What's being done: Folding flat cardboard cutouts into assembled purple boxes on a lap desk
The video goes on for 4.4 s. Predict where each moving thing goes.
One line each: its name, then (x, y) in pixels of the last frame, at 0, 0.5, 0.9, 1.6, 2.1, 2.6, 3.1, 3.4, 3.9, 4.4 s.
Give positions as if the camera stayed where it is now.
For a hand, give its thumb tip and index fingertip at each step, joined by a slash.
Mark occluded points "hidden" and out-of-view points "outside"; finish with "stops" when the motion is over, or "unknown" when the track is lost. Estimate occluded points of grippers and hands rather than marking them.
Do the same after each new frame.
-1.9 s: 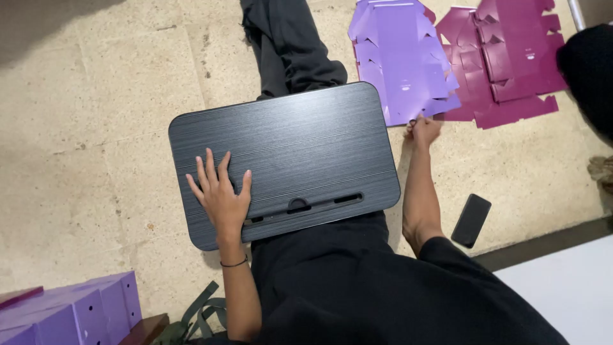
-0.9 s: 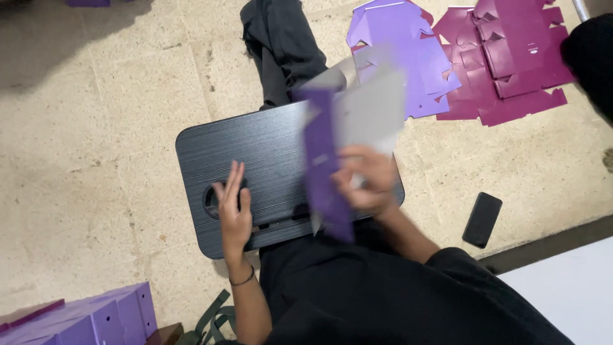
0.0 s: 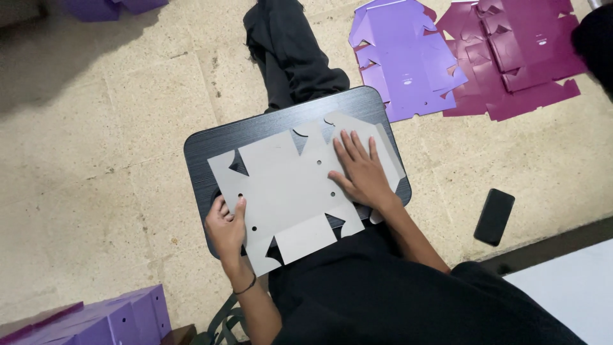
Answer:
purple and grey cardboard box cutout: (302, 190) (271, 195) (269, 198) (254, 200) (240, 204) stops
left hand: (242, 201)/(234, 194) (193, 211)/(183, 201) (296, 203)/(285, 176) (312, 207)/(304, 179) (318, 197)/(309, 168) (319, 200)/(310, 170) (330, 198)/(315, 165) (329, 199)/(310, 166) (329, 198)/(308, 166) (325, 194)/(317, 166)
right hand: (325, 173)/(333, 139) (337, 169)/(363, 135) (333, 169)/(361, 136) (303, 194)/(319, 155) (314, 185)/(314, 153) (319, 180)/(311, 156) (313, 178)/(304, 152) (310, 176)/(304, 146) (304, 157)/(301, 115) (307, 146)/(304, 120)

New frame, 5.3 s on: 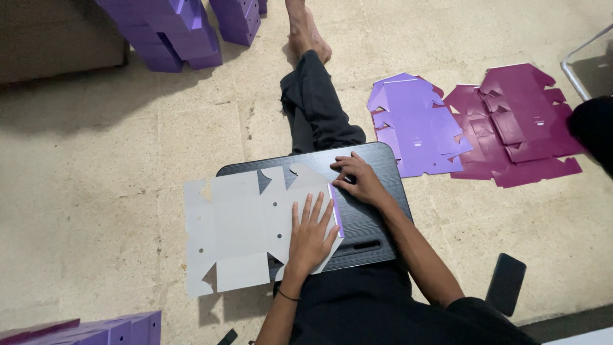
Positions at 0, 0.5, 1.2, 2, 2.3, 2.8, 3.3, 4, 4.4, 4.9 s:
left hand: (340, 226)/(334, 201) (340, 224)/(334, 198) (340, 224)/(334, 198) (340, 223)/(335, 198) (340, 224)/(335, 198) (338, 224)/(335, 197) (335, 223)/(332, 196) (334, 226)/(332, 196) (335, 226)/(328, 197) (333, 257)/(332, 223)
right hand: (332, 183)/(337, 183) (330, 181)/(337, 180) (333, 190)/(340, 189) (341, 222)/(348, 221) (343, 229)/(349, 228) (343, 246)/(341, 229) (338, 236)/(335, 218) (332, 209)/(329, 196) (326, 210)/(329, 198) (327, 208)/(327, 191)

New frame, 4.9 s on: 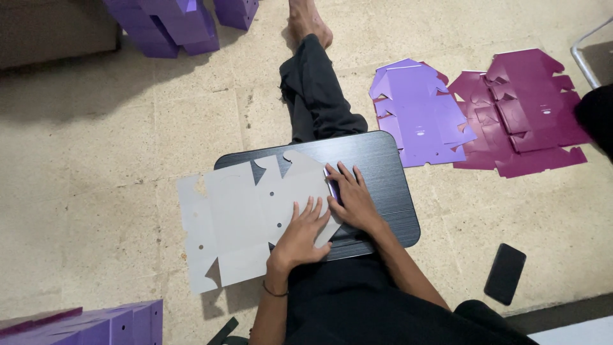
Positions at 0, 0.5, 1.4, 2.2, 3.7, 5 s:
purple and grey cardboard box cutout: (259, 217) (259, 219) (260, 228) (257, 231) (283, 191) (282, 184)
left hand: (333, 247)/(332, 213) (315, 211)/(311, 204) (318, 207)/(305, 194) (309, 206)/(301, 194) (325, 221)/(314, 189) (300, 233)/(310, 198)
right hand: (327, 198)/(327, 180) (337, 191)/(335, 175) (334, 201)/(336, 200) (317, 213)/(326, 216) (364, 199)/(373, 178) (332, 220)/(328, 217)

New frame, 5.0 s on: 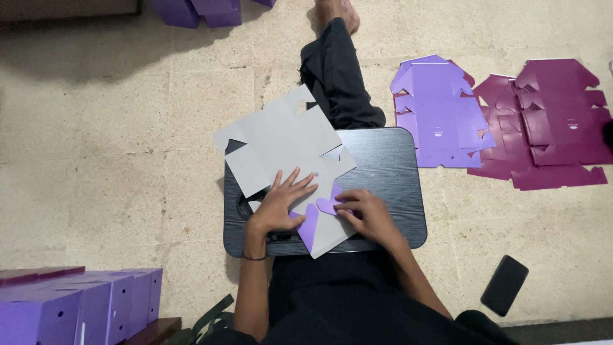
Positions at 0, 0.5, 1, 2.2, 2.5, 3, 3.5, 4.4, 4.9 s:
purple and grey cardboard box cutout: (292, 171) (291, 171) (290, 170) (290, 170) (292, 169) (292, 169) (288, 163) (289, 183) (291, 186)
left hand: (305, 221)/(319, 188) (314, 216)/(335, 199) (315, 211)/(335, 197) (316, 210)/(335, 198) (317, 210)/(335, 199) (316, 211)/(336, 197) (320, 194)/(330, 168) (327, 250)/(326, 195) (332, 238)/(334, 195)
right hand: (339, 212)/(335, 209) (342, 197)/(340, 193) (335, 180)/(346, 183) (338, 196)/(356, 202) (347, 209)/(363, 214) (356, 224)/(370, 225) (336, 221)/(341, 216) (353, 187)/(358, 176) (357, 194)/(356, 190)

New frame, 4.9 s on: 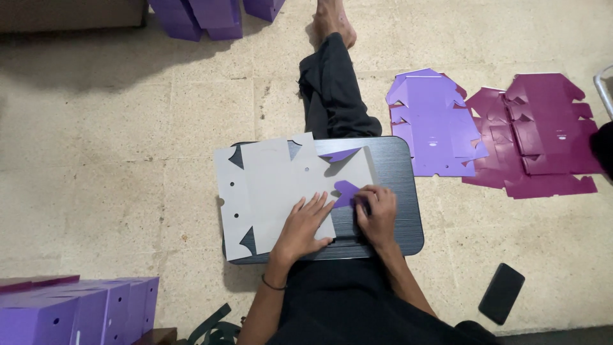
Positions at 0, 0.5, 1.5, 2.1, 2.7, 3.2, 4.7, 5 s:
purple and grey cardboard box cutout: (292, 192) (293, 191) (289, 194) (286, 197) (288, 209) stops
left hand: (332, 243)/(335, 201) (330, 216)/(329, 196) (319, 196)/(312, 182) (317, 197)/(308, 179) (320, 211)/(311, 192) (322, 203)/(311, 197) (319, 201)/(311, 187) (310, 195)/(298, 179)
right hand: (357, 200)/(356, 196) (345, 205)/(341, 201) (331, 208)/(329, 185) (333, 202)/(328, 183) (337, 201)/(331, 187) (337, 202)/(344, 192) (315, 223)/(327, 201) (314, 222)/(327, 201)

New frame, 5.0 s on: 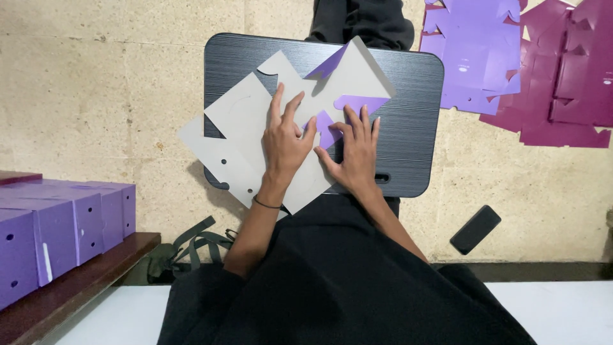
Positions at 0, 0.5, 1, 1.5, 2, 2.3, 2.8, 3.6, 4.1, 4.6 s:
purple and grey cardboard box cutout: (284, 127) (283, 128) (284, 127) (284, 128) (312, 105) (313, 105) (313, 106) (326, 104) stops
left hand: (312, 118)/(301, 94) (303, 115)/(285, 91) (310, 129)/(301, 93) (305, 130)/(288, 96) (345, 181)/(330, 133) (345, 181)/(341, 139) (311, 128)/(314, 126) (333, 137)/(347, 124) (335, 138)/(352, 119) (334, 139)/(351, 120)
right hand: (313, 150)/(332, 127) (313, 150)/(331, 127) (317, 149)/(330, 125) (315, 147)/(330, 126) (340, 122)/(362, 102) (344, 120)/(365, 99) (360, 115)/(375, 98) (368, 121)/(375, 123) (369, 122)/(377, 129) (348, 149)/(357, 153)

